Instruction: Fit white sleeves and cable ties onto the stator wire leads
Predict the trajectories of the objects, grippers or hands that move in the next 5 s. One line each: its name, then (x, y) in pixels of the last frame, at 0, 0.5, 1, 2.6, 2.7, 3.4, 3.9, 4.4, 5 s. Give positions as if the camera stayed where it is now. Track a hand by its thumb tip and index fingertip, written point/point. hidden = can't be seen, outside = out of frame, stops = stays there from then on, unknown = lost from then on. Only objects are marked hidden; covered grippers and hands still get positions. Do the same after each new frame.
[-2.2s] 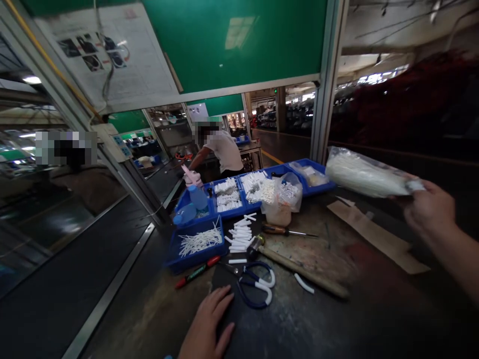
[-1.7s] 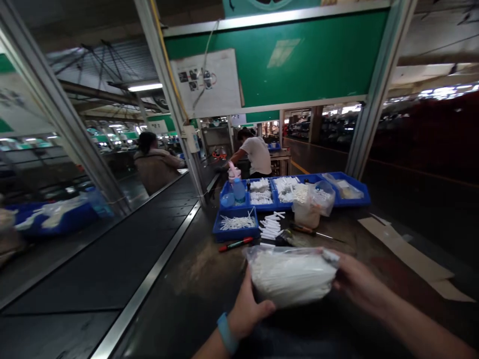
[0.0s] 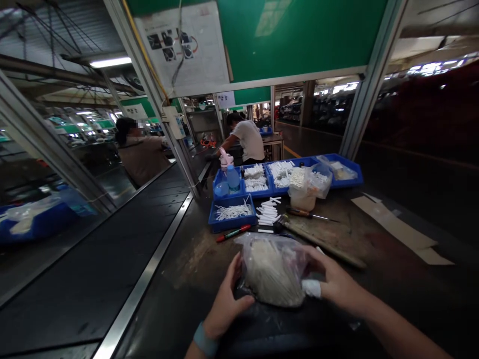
clear plastic bag of white cable ties: (271, 269) (274, 259) (258, 253) (266, 248) (266, 248) (256, 248) (254, 245) (239, 286) (248, 280)
blue and white handled scissors: (286, 235) (286, 235) (286, 235) (286, 235) (286, 235) (286, 235) (286, 235) (286, 235) (280, 247)
left hand: (250, 298)/(239, 254) (269, 273)/(260, 254) (255, 251)/(252, 233) (244, 234)/(255, 236) (241, 233)/(254, 234) (237, 242)/(237, 232) (232, 232)/(229, 221) (204, 278)/(219, 270) (226, 282)/(218, 264)
right hand: (301, 284)/(290, 249) (288, 285)/(284, 258) (265, 275)/(256, 238) (278, 232)/(271, 239) (278, 232)/(271, 239) (268, 268)/(259, 246) (274, 253)/(263, 243) (265, 300)/(250, 283) (292, 254)/(279, 238)

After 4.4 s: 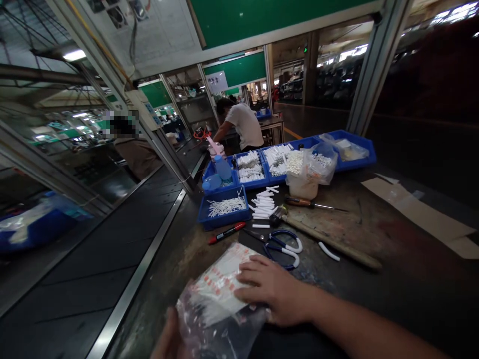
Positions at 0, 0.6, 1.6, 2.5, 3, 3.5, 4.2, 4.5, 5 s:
clear plastic bag of white cable ties: (223, 299) (238, 286) (255, 262) (244, 270) (251, 263) (250, 266) (249, 262) (250, 259) (246, 272)
blue and white handled scissors: (278, 246) (275, 246) (272, 275) (269, 278) (271, 328) outside (226, 324) (216, 316) (347, 242)
narrow strip of clear plastic: hidden hidden hidden hidden hidden hidden (218, 317) (212, 314) (201, 320)
left hand: (177, 296)/(202, 279) (210, 293)/(205, 269) (217, 263)/(219, 257) (241, 344)/(241, 312) (250, 353)/(253, 339) (244, 352)/(249, 348) outside outside (212, 342)/(214, 339)
right hand: (253, 315)/(236, 296) (290, 252)/(275, 234) (260, 271)/(255, 263) (261, 266)/(252, 263) unknown

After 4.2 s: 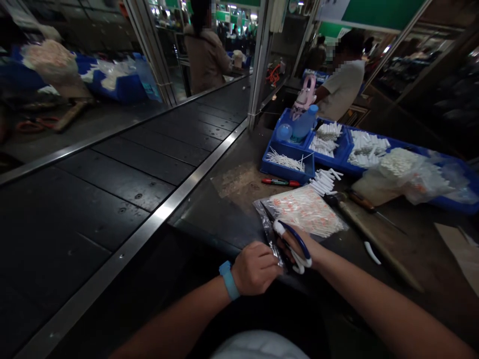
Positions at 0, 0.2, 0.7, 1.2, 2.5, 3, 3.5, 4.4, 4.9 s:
blue and white handled scissors: (287, 240) (281, 231) (395, 252) (402, 238) stops
narrow strip of clear plastic: (268, 232) (264, 228) (269, 226) hidden (466, 351) stops
bundle of white cable ties: hidden hidden hidden hidden hidden (295, 230) (293, 230) (285, 244) (284, 238)
left hand: (279, 271)/(282, 273) (277, 271)/(279, 273) (257, 243)/(256, 241) (278, 230)/(284, 212) unknown
right hand: (271, 228)/(276, 238) (270, 216)/(268, 225) (389, 251)/(384, 235) (356, 231)/(349, 212) (325, 227)/(314, 212) (317, 237)/(307, 224) (311, 240)/(300, 225) (309, 238)/(298, 223) (308, 243)/(295, 228)

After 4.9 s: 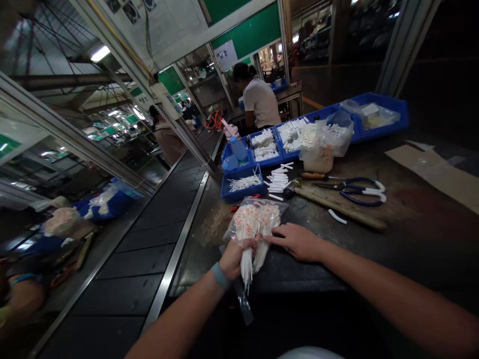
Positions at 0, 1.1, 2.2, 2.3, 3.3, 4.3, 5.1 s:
bundle of white cable ties: (246, 257) (211, 303) (222, 302) (226, 297) (314, 287) (311, 227) (305, 229)
single white cable tie: hidden hidden (315, 289) (314, 299) hidden hidden hidden
left hand: (260, 240)/(258, 237) (224, 311)/(227, 305) (234, 315)/(246, 295) (239, 307)/(250, 293) unknown
right hand: (283, 245)/(263, 240) (290, 242)/(271, 237) (289, 239)/(269, 238) (290, 243)/(269, 243) (308, 278)/(287, 268) (297, 230)/(292, 223) (303, 241)/(295, 227)

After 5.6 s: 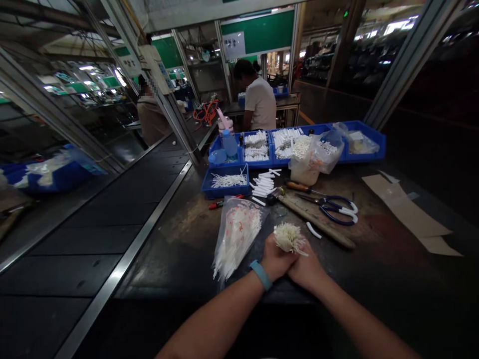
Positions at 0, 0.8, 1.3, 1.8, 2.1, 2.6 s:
bundle of white cable ties: (289, 245) (291, 248) (294, 247) (282, 242) (276, 239) (275, 228)
left hand: (303, 249)/(299, 234) (290, 244)/(287, 244) (285, 248)/(286, 244) (296, 245)/(299, 229) (288, 238)/(289, 232) unknown
right hand: (284, 256)/(275, 237) (316, 266)/(301, 249) (326, 256)/(307, 252) (328, 260)/(310, 252) (313, 261)/(292, 257) (295, 262)/(287, 237)

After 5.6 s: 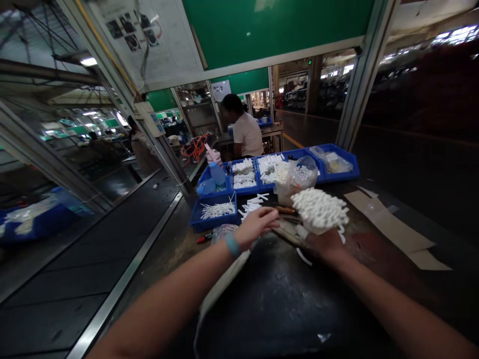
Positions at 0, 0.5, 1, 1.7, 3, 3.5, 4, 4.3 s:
bundle of white cable ties: (320, 217) (333, 192) (339, 188) (331, 181) (324, 175) (321, 174) (317, 173) (315, 176)
translucent tub of cable ties: (285, 186) (291, 188) (297, 190) (296, 190) (297, 190) (303, 187) (307, 190) (305, 191)
left hand: (279, 210)/(280, 214) (288, 196)/(285, 193) (295, 194)/(285, 172) (296, 196)/(290, 162) (300, 195)/(295, 170) (325, 200)/(333, 160) (325, 170)/(326, 168) (326, 172)/(327, 170)
right hand: (298, 228)/(299, 223) (313, 198)/(316, 195) (317, 195)/(322, 192) (309, 184)/(315, 178) (304, 179)/(301, 172) unknown

